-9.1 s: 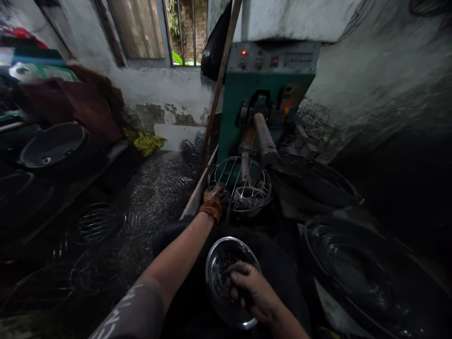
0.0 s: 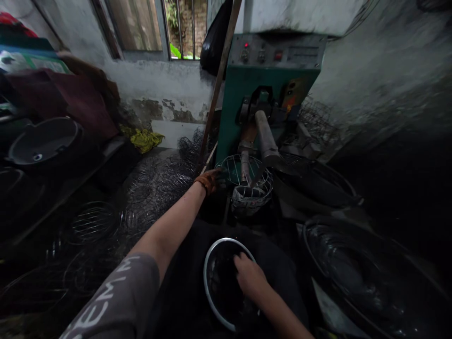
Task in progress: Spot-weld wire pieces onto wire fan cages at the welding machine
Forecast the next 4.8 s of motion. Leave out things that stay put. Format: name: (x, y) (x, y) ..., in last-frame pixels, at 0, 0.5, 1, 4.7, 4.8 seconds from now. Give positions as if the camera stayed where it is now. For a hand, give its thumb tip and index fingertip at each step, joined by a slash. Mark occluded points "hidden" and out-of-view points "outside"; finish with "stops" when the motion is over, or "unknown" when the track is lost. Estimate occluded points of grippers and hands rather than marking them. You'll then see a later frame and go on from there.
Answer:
right hand: (242, 271)/(231, 265) (241, 265)/(232, 260) (241, 232)/(242, 235) (233, 261)/(231, 258) (235, 259)/(232, 255)

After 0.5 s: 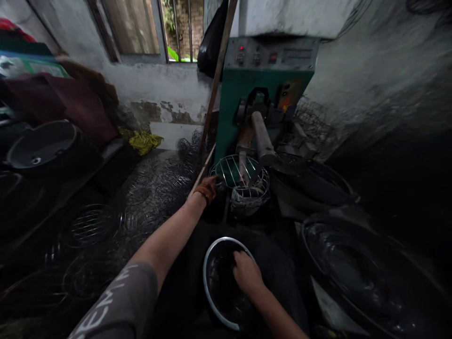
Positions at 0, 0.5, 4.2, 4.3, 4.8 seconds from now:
small bent wire piece: hidden hidden (235, 255) (236, 252) (244, 211)
right hand: (240, 265)/(231, 260) (240, 232)/(241, 235) (231, 261)/(230, 258) (233, 259)/(231, 255) (243, 208)/(242, 212)

